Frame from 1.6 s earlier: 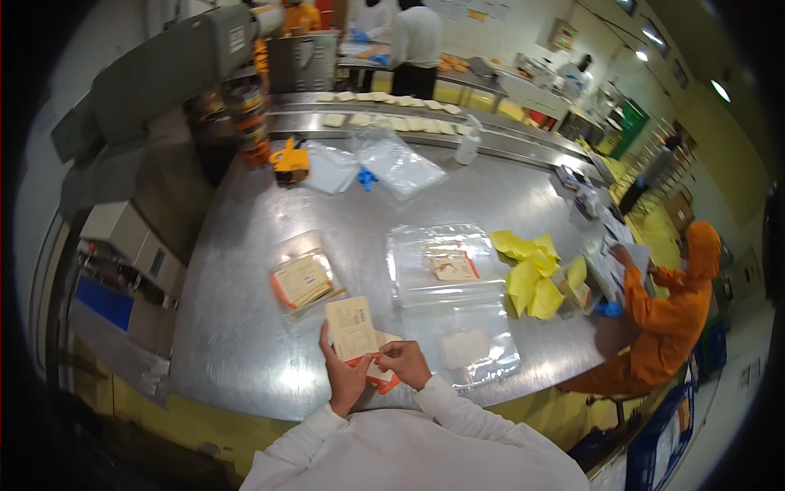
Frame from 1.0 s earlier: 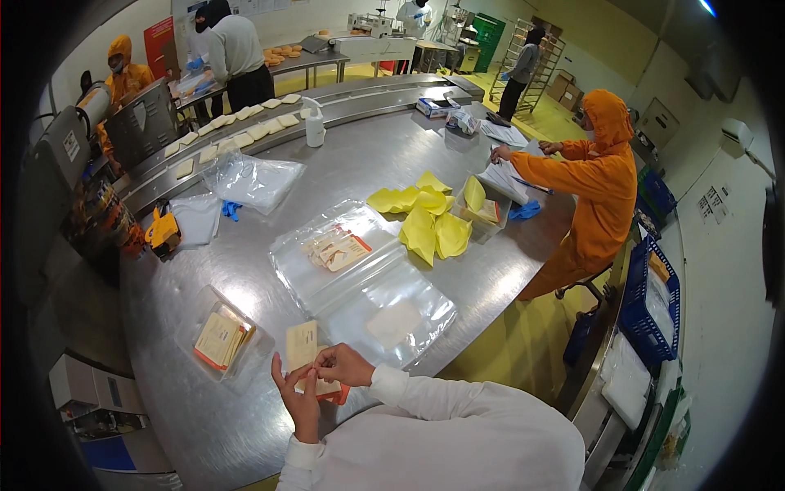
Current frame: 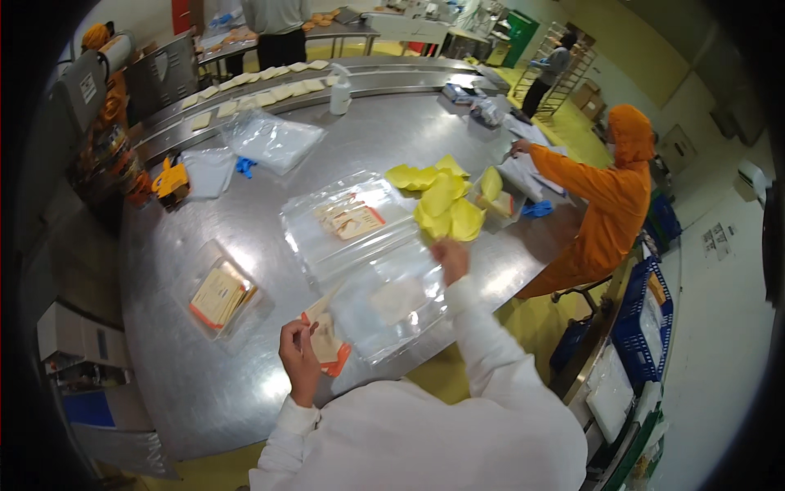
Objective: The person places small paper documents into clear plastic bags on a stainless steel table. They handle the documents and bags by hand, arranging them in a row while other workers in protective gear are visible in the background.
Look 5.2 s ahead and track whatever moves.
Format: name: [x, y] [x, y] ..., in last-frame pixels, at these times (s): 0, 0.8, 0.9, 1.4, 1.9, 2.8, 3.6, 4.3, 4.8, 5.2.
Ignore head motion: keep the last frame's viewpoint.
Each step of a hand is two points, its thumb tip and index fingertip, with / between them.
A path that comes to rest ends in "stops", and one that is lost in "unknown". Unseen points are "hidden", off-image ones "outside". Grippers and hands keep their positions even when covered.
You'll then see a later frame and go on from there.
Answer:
cream label with orange stripe: [320, 307] [413, 294] [408, 298] [400, 302] [399, 300] [397, 301] [398, 297] hidden hidden hidden
clear plastic bag: [390, 298] [390, 298] [390, 298] [390, 298] [390, 298] [390, 298] [396, 304] [338, 218] stops
left hand: [306, 330]/[307, 327] [388, 330]/[369, 295] [390, 331]/[368, 292] unknown
right hand: [441, 240]/[436, 243] [441, 291]/[439, 290] [434, 290]/[433, 290] [424, 292]/[423, 291] [422, 292]/[422, 291] [438, 312]/[433, 301] [429, 290]/[430, 287] [407, 269]/[405, 255] [347, 269]/[339, 253] [325, 317]/[323, 313]

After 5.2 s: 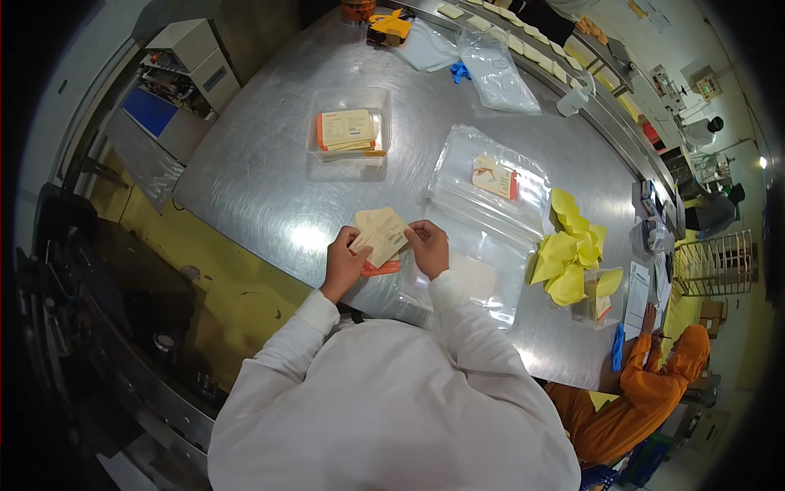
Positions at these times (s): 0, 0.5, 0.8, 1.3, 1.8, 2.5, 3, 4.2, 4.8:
cream label with orange stripe: [380, 238] [410, 208] [426, 218] [414, 224] [417, 223] [414, 217] [426, 228] [475, 240] [469, 280]
left hand: [373, 249]/[363, 238] [413, 224]/[406, 214] [426, 236]/[425, 219] [407, 241]/[406, 225] [421, 255]/[421, 238] [421, 252]/[409, 232] [427, 258]/[416, 238] [436, 253]/[435, 245] [437, 292]/[453, 249]
right hand: [408, 230]/[410, 226] [436, 249]/[431, 248] [448, 257]/[440, 254] [432, 252]/[429, 253] [434, 254]/[430, 254] [427, 256]/[422, 254] [425, 257]/[424, 260] [532, 263]/[520, 263] [490, 286]/[489, 286]

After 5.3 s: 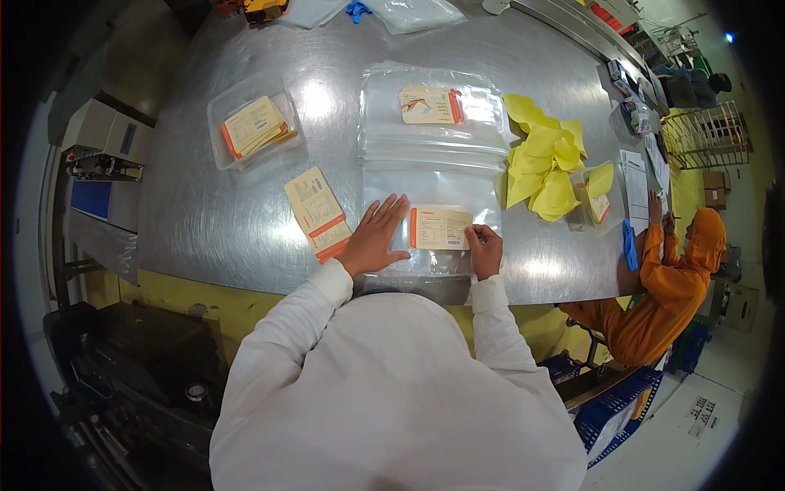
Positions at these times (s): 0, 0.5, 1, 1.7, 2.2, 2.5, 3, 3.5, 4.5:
clear plastic bag: [432, 222] [432, 222] [432, 222] [432, 223] [433, 222] [430, 104] [432, 111] stops
right hand: [467, 230]/[467, 230] [469, 227]/[477, 231] [473, 258]/[475, 235] [466, 262]/[470, 256] [499, 207]/[496, 203] [515, 178]/[516, 171] [378, 230]/[377, 217] [341, 215]/[346, 205] [350, 201]/[351, 202]

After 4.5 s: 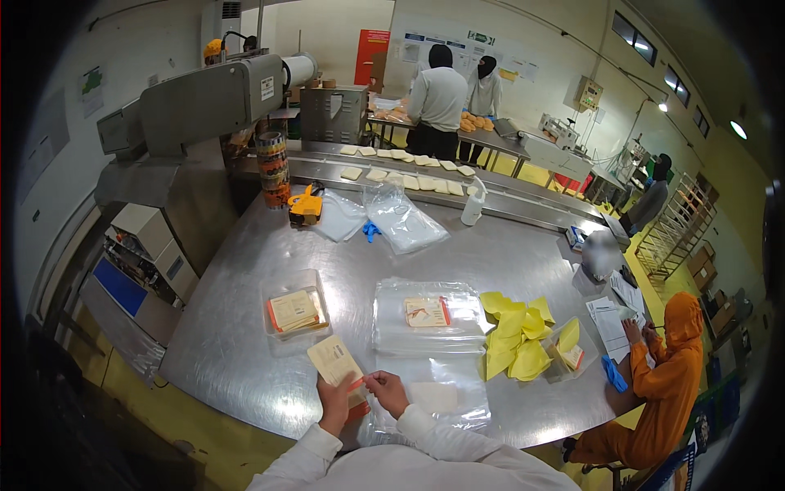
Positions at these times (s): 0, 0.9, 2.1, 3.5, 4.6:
cream label with orange stripe: [336, 363] [362, 367] [432, 371] [432, 399] [432, 398]
left hand: [348, 372]/[339, 366] [380, 383]/[374, 378] [438, 394]/[435, 373] unknown
right hand: [364, 379]/[364, 381] [387, 387]/[384, 387] [440, 395]/[439, 396] [454, 396]/[452, 396] [465, 412]/[464, 399]

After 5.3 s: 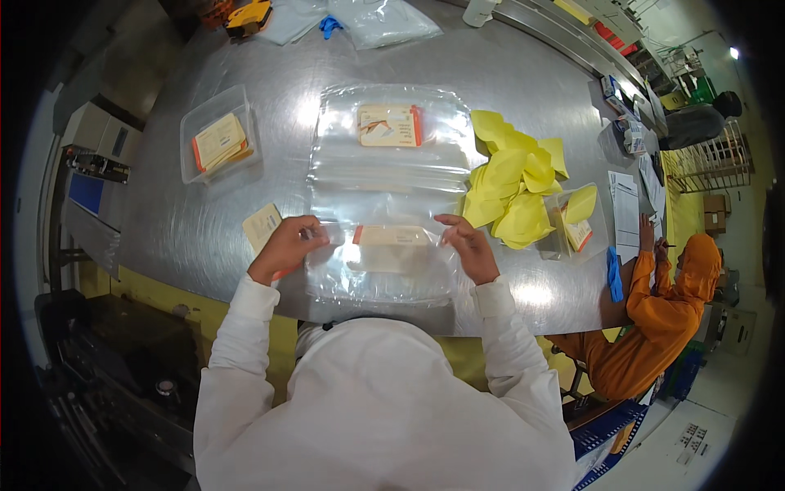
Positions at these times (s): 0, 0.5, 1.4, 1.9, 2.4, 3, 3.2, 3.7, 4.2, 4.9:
cream label with orange stripe: [264, 231] [264, 231] [264, 231] [270, 241] [267, 236] [255, 229] [233, 225] [256, 229] [302, 201] [265, 220]
small stack of cream and orange labels: [265, 233] [265, 233] [265, 233] [273, 244] [273, 241] [278, 241] [282, 240] [267, 254] [273, 241] [255, 235]
clear plastic bag: [385, 247] [393, 126] stops
left hand: [327, 245]/[322, 239] [323, 102]/[320, 100] [284, 250]/[251, 213] [271, 243]/[250, 218] [260, 229]/[253, 215] [237, 228]/[229, 222] [216, 228]/[209, 225] [239, 221]/[236, 211] [260, 227]/[248, 211] [298, 239]/[296, 229]
right hand: [449, 235]/[443, 237] [479, 207]/[491, 193] [349, 198]/[354, 177] [302, 255]/[300, 229] [308, 246]/[306, 237] [307, 250]/[309, 243] [314, 241]/[318, 234] [294, 244]/[287, 246] [345, 223]/[343, 223] [314, 245]/[314, 240]

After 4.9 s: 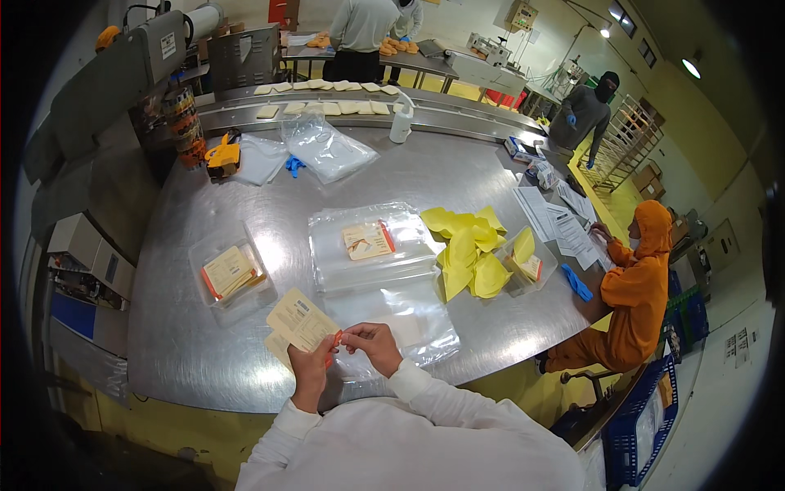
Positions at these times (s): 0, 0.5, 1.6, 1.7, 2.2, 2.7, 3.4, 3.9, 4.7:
cream label with orange stripe: [304, 323] [312, 325] [309, 330] [312, 325] [305, 321] [295, 319] [297, 334] [314, 324] [324, 317]
left hand: [331, 336]/[326, 329] [335, 339]/[332, 333] [333, 338]/[327, 328] [321, 334]/[320, 326] [310, 339]/[300, 330] [314, 333]/[311, 325] [318, 353]/[306, 342] [329, 347]/[300, 322] [344, 341]/[318, 312]
right hand: [345, 338]/[342, 336] [343, 337]/[342, 326] [338, 340]/[340, 335] [345, 332]/[347, 329] [337, 334]/[336, 333] [328, 332]/[326, 329] [329, 353]/[331, 353] [330, 350]/[335, 352] [354, 343]/[352, 343]

